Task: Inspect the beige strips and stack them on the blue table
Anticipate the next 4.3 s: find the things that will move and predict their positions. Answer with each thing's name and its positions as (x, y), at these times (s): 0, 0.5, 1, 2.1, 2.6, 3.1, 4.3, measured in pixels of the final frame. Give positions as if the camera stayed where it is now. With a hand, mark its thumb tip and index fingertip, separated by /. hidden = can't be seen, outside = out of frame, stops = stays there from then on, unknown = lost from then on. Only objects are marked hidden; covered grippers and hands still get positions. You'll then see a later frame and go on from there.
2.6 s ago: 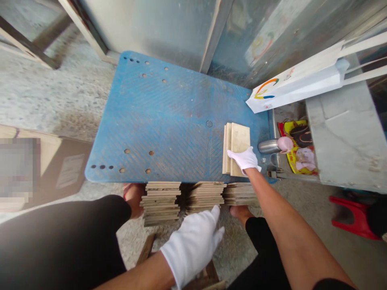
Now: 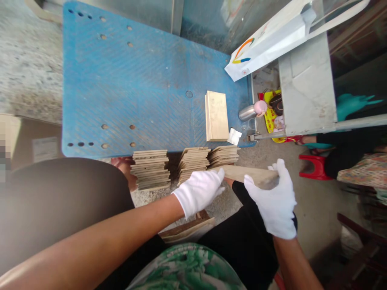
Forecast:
beige wooden strip: (243, 175) (236, 168) (214, 152) (216, 112) (215, 112) (217, 115) (217, 115)
left hand: (223, 187)/(221, 177) (222, 182)/(218, 186) (216, 161)/(214, 171) (203, 175)/(202, 173) (201, 177)/(201, 175) (203, 183)/(199, 181) (209, 185)/(206, 182)
right hand: (246, 177)/(281, 161) (235, 176)/(264, 157) (204, 177)/(229, 150) (207, 120)/(229, 112) (208, 119)/(229, 112) unknown

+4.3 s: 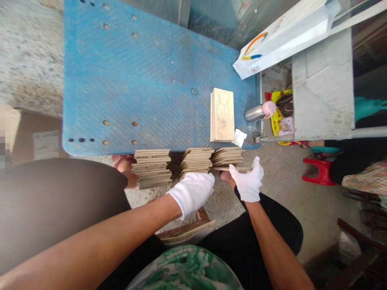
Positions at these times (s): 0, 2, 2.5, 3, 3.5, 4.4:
beige wooden strip: (233, 169) (225, 118) (220, 110) (220, 110) (224, 113) (224, 113)
left hand: (212, 190)/(209, 185) (214, 177)/(208, 170) (207, 183)/(205, 172) (206, 181)/(205, 171) (208, 185)/(205, 174) (206, 189)/(205, 181)
right hand: (232, 166)/(259, 159) (217, 128)/(234, 119) (212, 119)/(233, 114) (214, 117)/(234, 115) (232, 149)/(253, 147) (218, 161)/(244, 155)

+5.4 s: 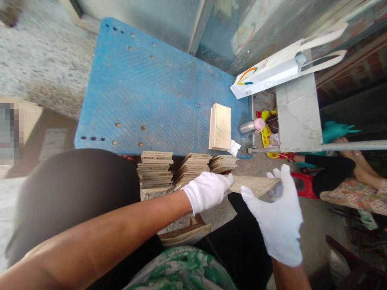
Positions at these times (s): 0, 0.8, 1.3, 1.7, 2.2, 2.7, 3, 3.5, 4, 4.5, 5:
beige wooden strip: (251, 184) (222, 156) (222, 135) (222, 125) stops
beige wooden strip: hidden hidden hidden hidden hidden hidden hidden (224, 165) (225, 167) (255, 180) (247, 181)
left hand: (228, 189)/(231, 182) (224, 161)/(223, 165) (216, 169)/(212, 163) (209, 173)/(206, 166) (209, 175)/(206, 165) (209, 177)/(206, 171) (212, 184)/(208, 178) (210, 185)/(206, 180) (213, 183)/(209, 179) (235, 189)/(230, 181) (230, 187)/(223, 187)

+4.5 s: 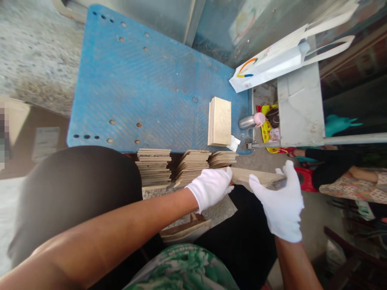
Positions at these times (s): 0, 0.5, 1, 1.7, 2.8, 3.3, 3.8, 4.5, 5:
beige wooden strip: (255, 177) (248, 177) (222, 160) (226, 140) (222, 120) stops
left hand: (234, 186)/(229, 177) (230, 184)/(223, 184) (223, 164)/(217, 173) (220, 151)/(213, 152) (202, 175)/(198, 169) (204, 176)/(200, 171) (207, 182)/(202, 178) (205, 185)/(200, 182) (214, 182)/(209, 178)
right hand: (251, 176)/(289, 163) (243, 173)/(281, 156) (212, 181)/(236, 159) unknown

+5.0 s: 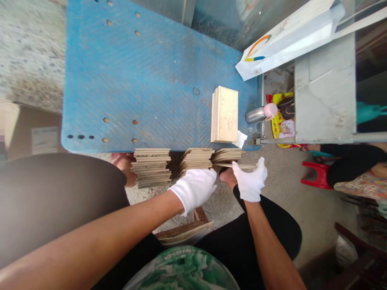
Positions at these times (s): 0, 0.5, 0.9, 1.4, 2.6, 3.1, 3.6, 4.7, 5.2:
beige wooden strip: (235, 166) (272, 188) (258, 175) (228, 162) (229, 114) stops
beige wooden strip: hidden hidden hidden hidden hidden hidden hidden (229, 159) (245, 172)
left hand: (216, 186)/(211, 181) (238, 190)/(232, 179) (229, 181)/(221, 179) (228, 171)/(219, 181) (208, 175)/(205, 173) (207, 175)/(204, 173) (210, 178)/(204, 178) (211, 183)/(204, 182) (225, 178)/(219, 174)
right hand: (235, 163)/(263, 159) (263, 187)/(329, 169) (264, 176)/(310, 153) (214, 178)/(239, 154) (216, 118)/(242, 108) (217, 115)/(237, 109) (232, 141)/(250, 140) (221, 159)/(245, 154) (241, 175)/(278, 164)

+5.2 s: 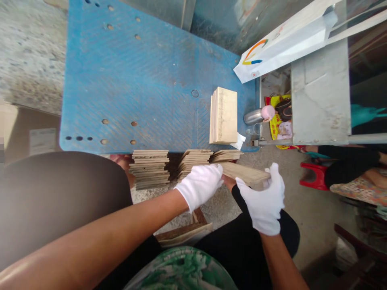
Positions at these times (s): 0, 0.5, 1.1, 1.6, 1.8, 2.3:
beige wooden strip: (243, 173) (257, 180) (228, 159) (234, 142) (236, 128) (228, 115)
left hand: (223, 180)/(218, 175) (226, 183)/(226, 179) (228, 169)/(221, 178) (235, 158)/(230, 152) (225, 161)/(219, 157) (211, 174)/(207, 171)

